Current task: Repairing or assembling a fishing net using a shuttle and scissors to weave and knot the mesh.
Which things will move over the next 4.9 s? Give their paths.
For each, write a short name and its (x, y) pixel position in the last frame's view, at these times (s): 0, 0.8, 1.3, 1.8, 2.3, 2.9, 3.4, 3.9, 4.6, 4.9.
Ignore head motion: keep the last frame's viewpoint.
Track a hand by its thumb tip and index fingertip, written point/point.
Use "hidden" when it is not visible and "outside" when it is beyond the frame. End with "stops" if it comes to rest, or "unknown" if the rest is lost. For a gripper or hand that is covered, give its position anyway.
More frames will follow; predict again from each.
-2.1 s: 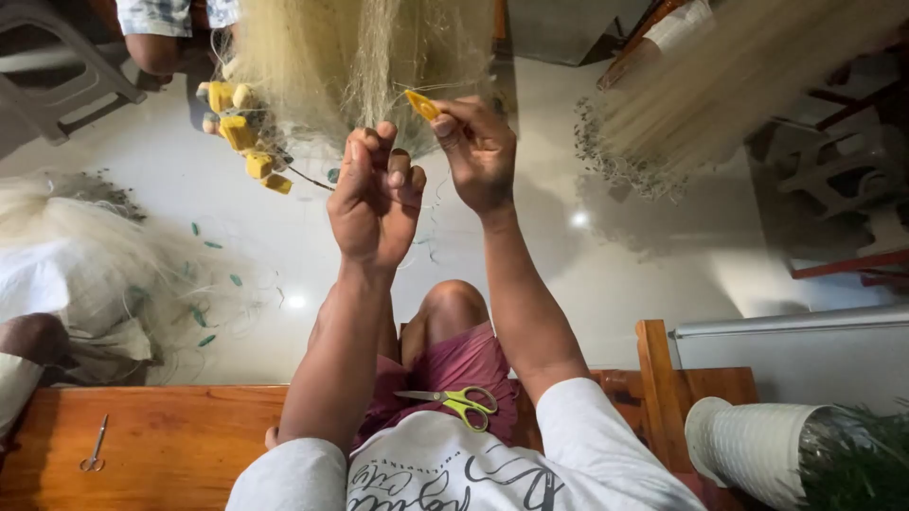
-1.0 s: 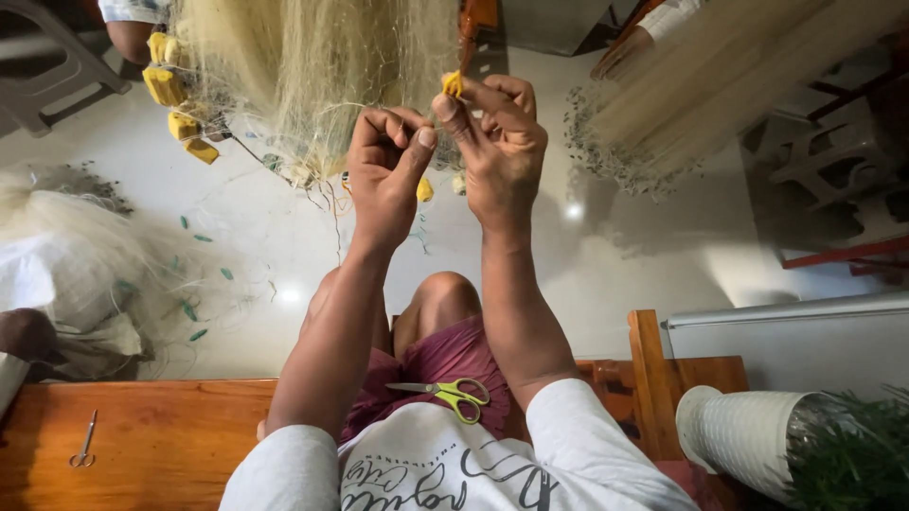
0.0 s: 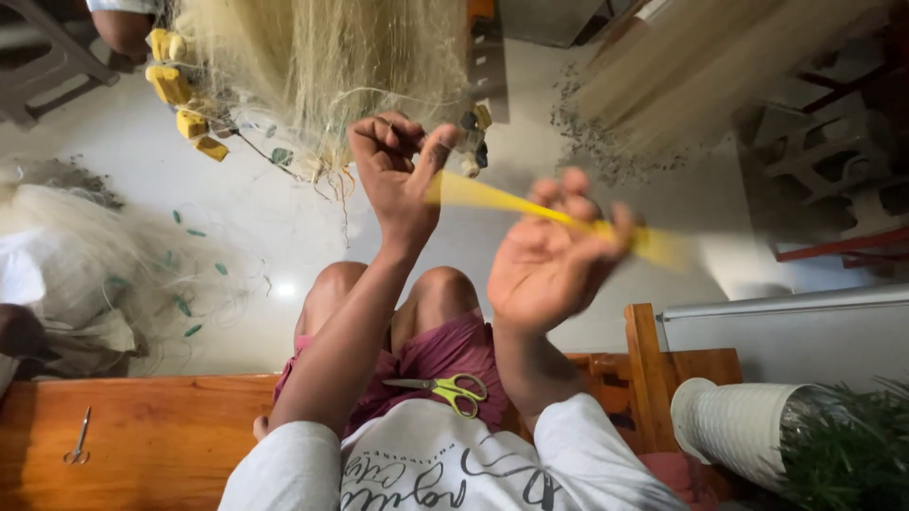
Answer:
yellow netting shuttle: (561, 217) (453, 151) (449, 147) (469, 155) (488, 140) (462, 219) (484, 213) (468, 111) (418, 114) (673, 198)
pale fishing net with yellow floats: (327, 74) (334, 75) (334, 76) (334, 76) (326, 88) (313, 97) (305, 90) (300, 84) (330, 75) (334, 76)
left hand: (445, 125)/(392, 139) (400, 134)/(392, 142) (396, 135)/(389, 139) (399, 133)/(385, 139) (378, 147)/(360, 145) (369, 164)/(363, 155) (379, 172)/(340, 165) (357, 135)/(338, 158) (393, 115)/(377, 130) (386, 118)/(373, 130)
right hand: (609, 248)/(624, 213) (462, 154)/(453, 125) (453, 143)/(472, 108) (471, 168)/(452, 139) (463, 148)/(470, 127) (438, 216)/(426, 217) (454, 225)/(454, 241) (429, 122)/(430, 102) (404, 121)/(396, 91) (694, 218)/(693, 172)

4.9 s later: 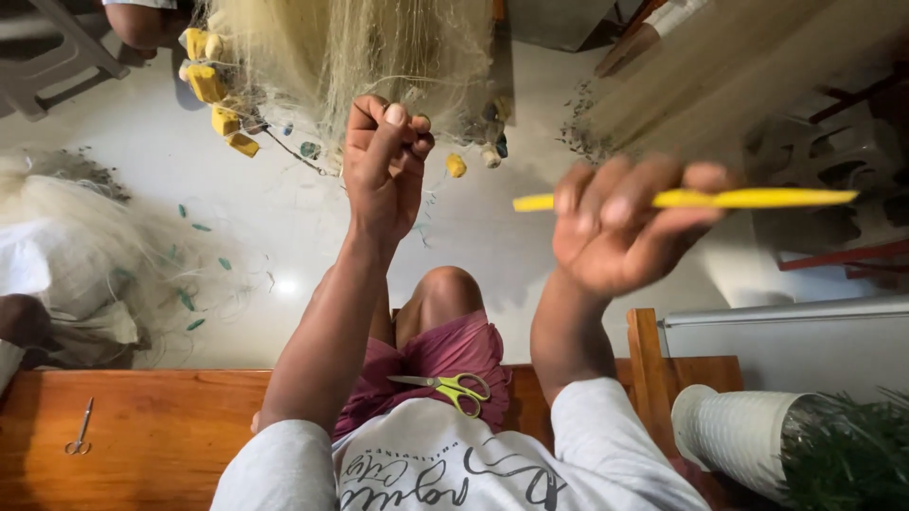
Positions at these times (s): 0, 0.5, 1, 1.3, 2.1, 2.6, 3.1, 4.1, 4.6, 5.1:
yellow netting shuttle: (682, 199) (508, 203) (418, 113) (420, 102) (573, 154) (482, 215) (469, 150) (489, 260) (479, 292) (494, 320)
pale fishing net with yellow floats: (348, 71) (346, 74) (328, 67) (323, 66) (340, 77) (356, 82) (346, 80) (329, 90) (325, 91) (317, 84)
left hand: (398, 114)/(384, 126) (420, 116)/(420, 109) (354, 131)/(365, 131) (362, 132)/(376, 130) (423, 129)/(411, 123) (475, 152)/(444, 142) (421, 137)/(408, 132) (381, 154)/(370, 147) (366, 169)/(367, 163) (399, 173)/(353, 164)
right hand: (702, 219)/(703, 173) (508, 220)/(492, 208) (428, 121)/(426, 112) (433, 105)/(427, 97) (595, 172)/(596, 137) (486, 228)/(498, 191) (479, 164)/(470, 138) (477, 264)/(466, 254) (456, 290)/(444, 286) (466, 326)/(447, 313)

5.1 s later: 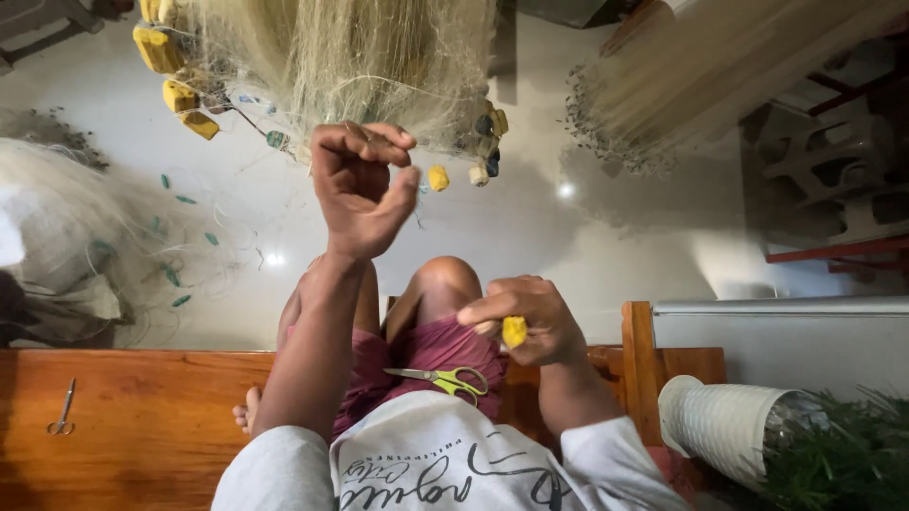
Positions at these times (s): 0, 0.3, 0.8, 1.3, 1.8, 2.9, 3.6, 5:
yellow netting shuttle: (513, 331) (500, 170) (423, 109) (753, 209) (491, 348) (476, 97) (533, 252) (798, 278)
pale fishing net with yellow floats: (334, 68) (316, 62) (318, 48) (338, 53) (370, 59) (345, 56) (344, 58) (374, 72)
left hand: (419, 170)/(370, 158) (351, 109)/(349, 127) (387, 101)/(381, 114) (381, 103)/(372, 107) (427, 111)/(383, 120) (378, 100)/(385, 131) (441, 107)/(445, 128) (422, 119)/(421, 129)
right hand: (484, 337)/(463, 321) (527, 165)/(517, 137) (415, 141)/(438, 55) (732, 233)/(687, 199) (458, 336)/(450, 330) (476, 76)/(497, 74) (477, 213)/(487, 221) (747, 275)/(691, 259)

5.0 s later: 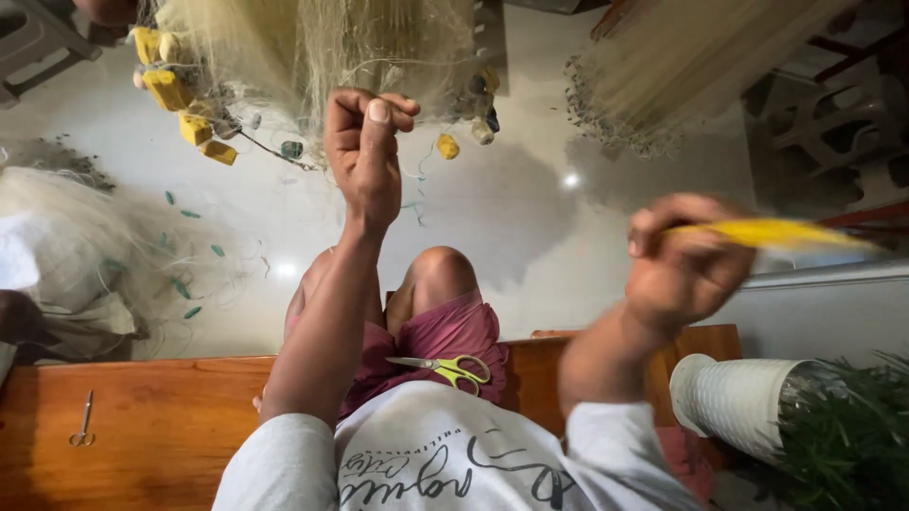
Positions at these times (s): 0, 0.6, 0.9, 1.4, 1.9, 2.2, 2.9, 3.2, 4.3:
yellow netting shuttle: (760, 233) (476, 300) (503, 309) (415, 200) (300, 144) (303, 140) (353, 170) (346, 186) (271, 143)
green-handled scissors: (442, 366) (442, 366) (442, 366) (442, 366) (442, 366) (442, 367) (505, 161) (468, 134) (532, 214)
pale fishing net with yellow floats: (324, 64) (320, 71) (322, 64) (336, 55) (328, 33) (327, 30) (289, 45) (287, 54) (394, 84)
left hand: (377, 107)/(380, 118) (404, 112)/(363, 130) (399, 124)/(358, 134) (437, 257)/(417, 150) (256, 101)/(271, 98) (272, 97)/(285, 100) (325, 133)/(344, 132) (320, 152)/(339, 148) (215, 72)/(236, 80)
right hand: (706, 234)/(658, 225) (451, 302)/(466, 335) (482, 304)/(481, 317) (412, 233)/(427, 206) (453, 325)/(451, 316) (465, 384)/(453, 365) (505, 184)/(521, 145) (495, 148)/(487, 112) (518, 231)/(533, 216)

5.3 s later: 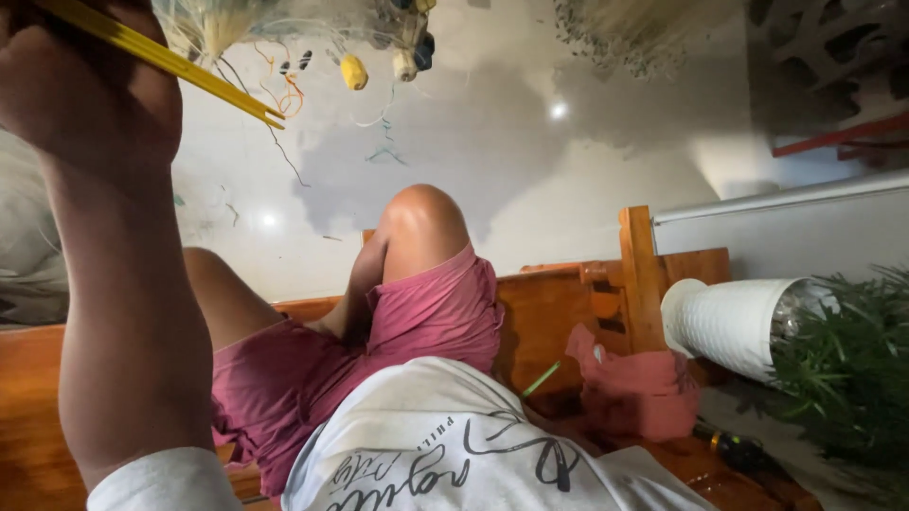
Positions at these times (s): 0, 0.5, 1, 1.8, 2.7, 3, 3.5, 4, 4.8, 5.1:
yellow netting shuttle: hidden hidden (133, 29) (242, 88) (288, 124) (354, 69) outside outside (343, 45) (348, 57)
green-handled scissors: (541, 379) (527, 376) (541, 392) (607, 236) outside outside outside outside outside outside
pale fishing net with yellow floats: hidden hidden (256, 20) (266, 33) outside outside outside outside (246, 6) (203, 21)
right hand: (499, 321)/(507, 303) (540, 328)/(556, 309) (533, 307)/(558, 292) (576, 228)/(608, 225) outside outside outside outside outside (546, 7)/outside

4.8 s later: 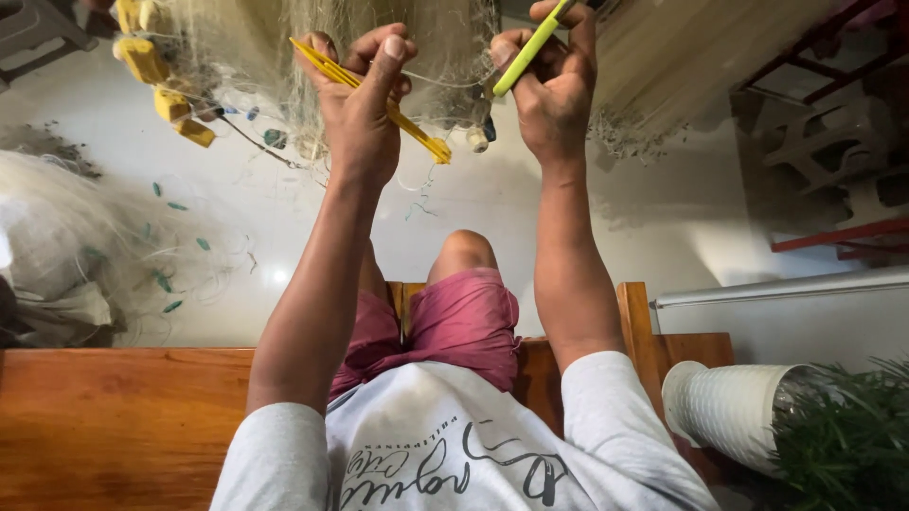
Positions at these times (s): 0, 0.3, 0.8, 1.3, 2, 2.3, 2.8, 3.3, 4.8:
yellow netting shuttle: (369, 98) (372, 107) (368, 101) (379, 95) (381, 89) (390, 91) (396, 101) (376, 95) (365, 98)
green-handled scissors: (552, 21) (542, 33) (475, 116) (484, 115) (462, 125) (486, 104) (493, 112) (463, 128) (443, 130)
pale fishing net with yellow floats: (305, 64) (274, 71) (257, 66) (259, 53) (276, 63) (277, 72) (277, 70) (267, 70) (275, 72)
left hand: (393, 43)/(329, 23) (386, 53)/(333, 35) (381, 46)/(341, 52) (401, 38)/(349, 40) (395, 34)/(352, 48) (395, 28)/(361, 39) (423, 52)/(361, 58) (380, 35)/(340, 57) (371, 43)/(342, 61)
right hand: (499, 47)/(534, 24) (517, 80)/(523, 22) (480, 173)/(459, 133) (491, 169)/(468, 135) (470, 176)/(446, 150) (479, 161)/(465, 130) (478, 164)/(467, 125) (462, 184)/(444, 148) (447, 179)/(426, 150)

